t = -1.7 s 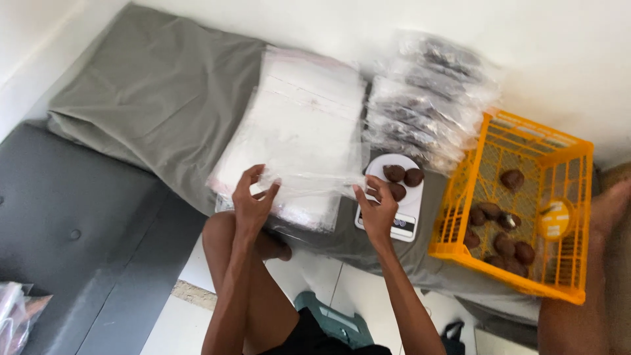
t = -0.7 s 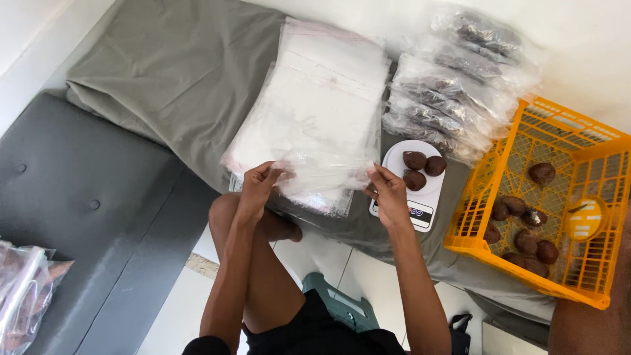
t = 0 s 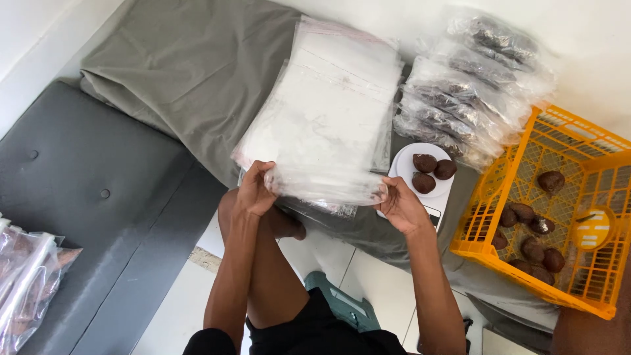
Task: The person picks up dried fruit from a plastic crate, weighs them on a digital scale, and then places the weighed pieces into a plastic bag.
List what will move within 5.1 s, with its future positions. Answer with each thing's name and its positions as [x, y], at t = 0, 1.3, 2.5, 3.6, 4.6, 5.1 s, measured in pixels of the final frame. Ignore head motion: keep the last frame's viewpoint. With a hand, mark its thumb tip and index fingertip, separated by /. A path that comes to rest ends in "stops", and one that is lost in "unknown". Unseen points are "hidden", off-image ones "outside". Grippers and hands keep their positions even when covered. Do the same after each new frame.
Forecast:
clear plastic bag: [325, 184] [338, 181] [336, 167] [339, 175] [328, 189] [324, 185]
left hand: [272, 164]/[271, 173] [291, 167]/[285, 146] [294, 172]/[283, 152] [296, 175]/[292, 159] [275, 180]/[278, 180] [270, 171]/[270, 173]
right hand: [386, 180]/[383, 187] [387, 180]/[396, 154] [381, 177]/[397, 161] [392, 181]/[397, 167] [385, 190]/[378, 191] [378, 180]/[371, 184]

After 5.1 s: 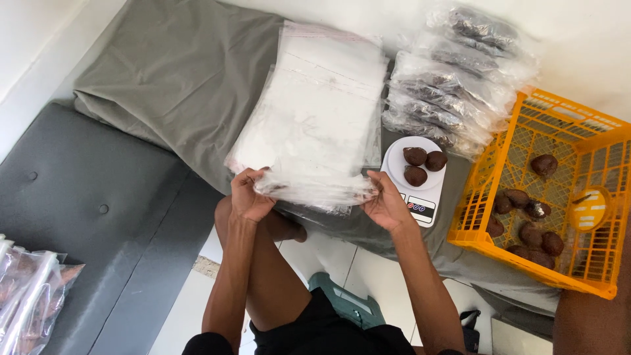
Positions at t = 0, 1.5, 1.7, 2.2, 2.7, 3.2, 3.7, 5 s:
clear plastic bag: [315, 184] [321, 166] [324, 166] [329, 166] [326, 169] [329, 179] [336, 172] [327, 169]
brown dried fruit: [415, 176] [415, 176] [415, 176] [413, 174] [412, 179] [323, 167] [310, 161] [302, 162]
left hand: [261, 175]/[260, 176] [295, 166]/[292, 136] [297, 165]/[292, 134] [304, 165]/[300, 134] [302, 168]/[300, 138] [307, 176]/[311, 142] [306, 178]/[309, 141] [304, 176]/[298, 137]
right hand: [370, 175]/[363, 180] [351, 178]/[344, 156] [388, 177]/[395, 151] [409, 187]/[424, 171] [405, 187]/[424, 175] [323, 178]/[327, 160] [306, 169]/[311, 154] [411, 166]/[423, 150]

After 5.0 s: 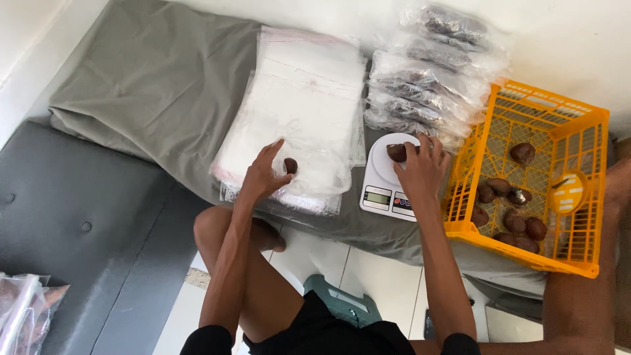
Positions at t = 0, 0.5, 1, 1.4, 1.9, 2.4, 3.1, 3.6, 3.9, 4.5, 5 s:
brown dried fruit: [397, 152] [365, 154] [306, 169] [303, 166] [307, 162] stops
brown dried fruit: [418, 153] [418, 153] [418, 153] [418, 153] [418, 153] [417, 156] [328, 168] [327, 171] stops
left hand: [293, 179]/[284, 141] [293, 179]/[284, 140] [291, 180]/[284, 140] [291, 180]/[284, 141] [293, 180]/[284, 140] [293, 180]/[284, 140] [293, 179]/[285, 140] [293, 180]/[285, 140] [295, 170]/[281, 148] [284, 167]/[275, 162] [288, 171]/[275, 166]
right hand: [397, 163]/[407, 147] [359, 166]/[373, 147] [303, 178]/[314, 167] [303, 173]/[310, 164] [400, 154]/[405, 144] [416, 169]/[423, 149] [330, 180]/[335, 160] [336, 180]/[331, 165] [333, 179]/[327, 162] [342, 178]/[348, 166] [342, 174]/[353, 174]

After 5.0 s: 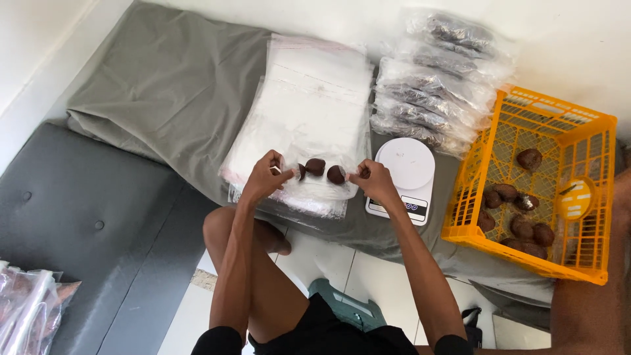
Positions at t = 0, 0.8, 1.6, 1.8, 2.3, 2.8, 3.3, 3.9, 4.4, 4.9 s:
clear plastic bag: [319, 175] [319, 175] [321, 170] [320, 172] [317, 166] [310, 147] [315, 164] [311, 157] [309, 163] [312, 134]
brown dried fruit: [301, 172] [304, 169] [303, 171] [301, 171] [303, 168] [296, 145] [301, 150] [297, 151] [299, 198] [294, 121]
brown dried fruit: [315, 167] [323, 172] [322, 173] [321, 174] [322, 171] [317, 147] [316, 152] [318, 154] [321, 195] [315, 120]
brown dried fruit: [336, 175] [342, 175] [339, 174] [339, 175] [340, 175] [334, 150] [336, 152] [338, 155] [343, 192] [335, 124]
left hand: [295, 171]/[282, 167] [272, 163]/[270, 163] [285, 167]/[285, 157] [285, 170]/[278, 158] [259, 157]/[259, 151] [257, 136]/[254, 135] [285, 167]/[283, 151] [248, 161]/[242, 161] [236, 128]/[231, 137] [271, 140]/[257, 141]
right hand: [349, 175]/[359, 176] [367, 172]/[373, 169] [356, 171]/[362, 168] [357, 170]/[366, 169] [378, 173]/[382, 164] [359, 147]/[364, 142] [346, 168]/[341, 164] [375, 165]/[379, 163] [377, 141]/[376, 129] [356, 144]/[369, 138]

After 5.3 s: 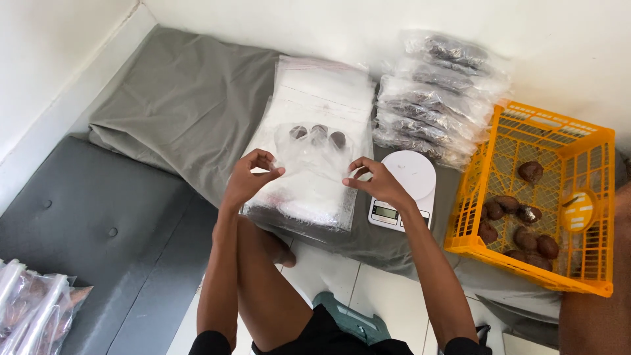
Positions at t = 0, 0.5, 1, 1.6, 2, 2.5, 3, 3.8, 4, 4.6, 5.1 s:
clear plastic bag: [313, 153] [315, 150] [315, 156] [313, 158] [311, 159] [314, 158] [313, 159] stops
left hand: [283, 171]/[273, 163] [260, 162]/[253, 161] [268, 166]/[260, 161] [246, 165]/[259, 157] [265, 171]/[261, 166] [258, 171]/[252, 180] [261, 180]/[256, 181] [252, 177]/[249, 182] [258, 182]/[257, 182] [274, 202]/[268, 194] [254, 184]/[251, 187]
right hand: [345, 182]/[348, 173] [372, 159]/[376, 162] [363, 166]/[362, 160] [368, 169]/[361, 160] [352, 186]/[357, 179] [371, 171]/[379, 180] [367, 175]/[365, 174] [375, 178]/[378, 182] [371, 178]/[375, 178] [367, 172]/[374, 173] [382, 177]/[387, 173]

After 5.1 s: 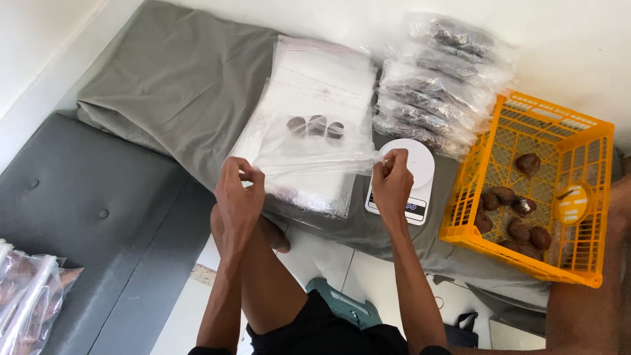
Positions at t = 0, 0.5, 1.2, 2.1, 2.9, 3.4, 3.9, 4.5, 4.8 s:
clear plastic bag: [315, 149] [315, 153] [321, 133] [316, 167] [316, 179] [316, 178] [318, 179] stops
brown dried fruit: [297, 125] [297, 126] [298, 199] [294, 123] [293, 123] [293, 122] [295, 125] [295, 129] [297, 131]
brown dried fruit: [317, 125] [318, 127] [323, 200] [315, 119] [312, 121] [311, 120] [312, 122] [311, 127] [312, 130]
brown dried fruit: [335, 130] [336, 132] [345, 200] [335, 127] [333, 127] [333, 125] [333, 123] [334, 126] [334, 128]
left hand: [251, 168]/[248, 171] [249, 167]/[259, 156] [236, 58]/[251, 58] [259, 225]/[272, 213] [290, 153]/[291, 142] [283, 128]/[283, 104] [284, 133]/[285, 115] [284, 136]/[286, 120] [284, 138]/[284, 124]
right hand: [382, 165]/[387, 161] [385, 171]/[378, 155] [407, 89]/[401, 101] [382, 219]/[375, 214] [333, 154]/[333, 139] [339, 132]/[332, 100] [340, 132]/[339, 116] [344, 131]/[344, 120] [347, 133]/[345, 126]

